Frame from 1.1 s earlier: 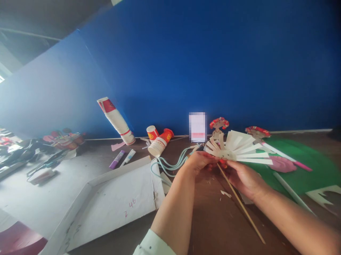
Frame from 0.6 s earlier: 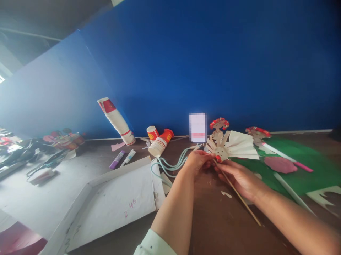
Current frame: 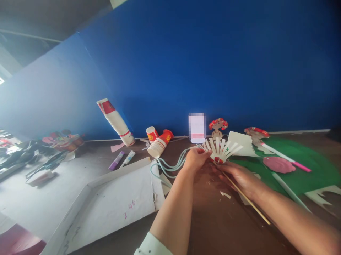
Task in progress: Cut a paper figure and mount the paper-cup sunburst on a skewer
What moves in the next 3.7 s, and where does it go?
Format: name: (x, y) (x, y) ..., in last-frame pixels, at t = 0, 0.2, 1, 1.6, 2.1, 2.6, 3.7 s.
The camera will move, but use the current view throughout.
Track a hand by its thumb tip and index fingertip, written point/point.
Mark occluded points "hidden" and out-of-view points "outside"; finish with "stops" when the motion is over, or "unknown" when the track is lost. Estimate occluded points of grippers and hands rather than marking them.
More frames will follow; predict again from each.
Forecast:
wooden skewer: (243, 195) (244, 195) (231, 198) (222, 192) (221, 194) (222, 194) (223, 197)
left hand: (212, 151)/(210, 156) (207, 150)/(206, 154) (207, 152)/(208, 156) (203, 156)/(204, 157) (202, 158)/(203, 159) (203, 159)/(203, 159) (206, 160)/(206, 161)
right hand: (216, 166)/(214, 162) (216, 167)/(214, 162) (214, 168)/(212, 164) (206, 165)/(205, 162) (206, 168)/(206, 161) (207, 169)/(206, 159) (208, 171)/(206, 160)

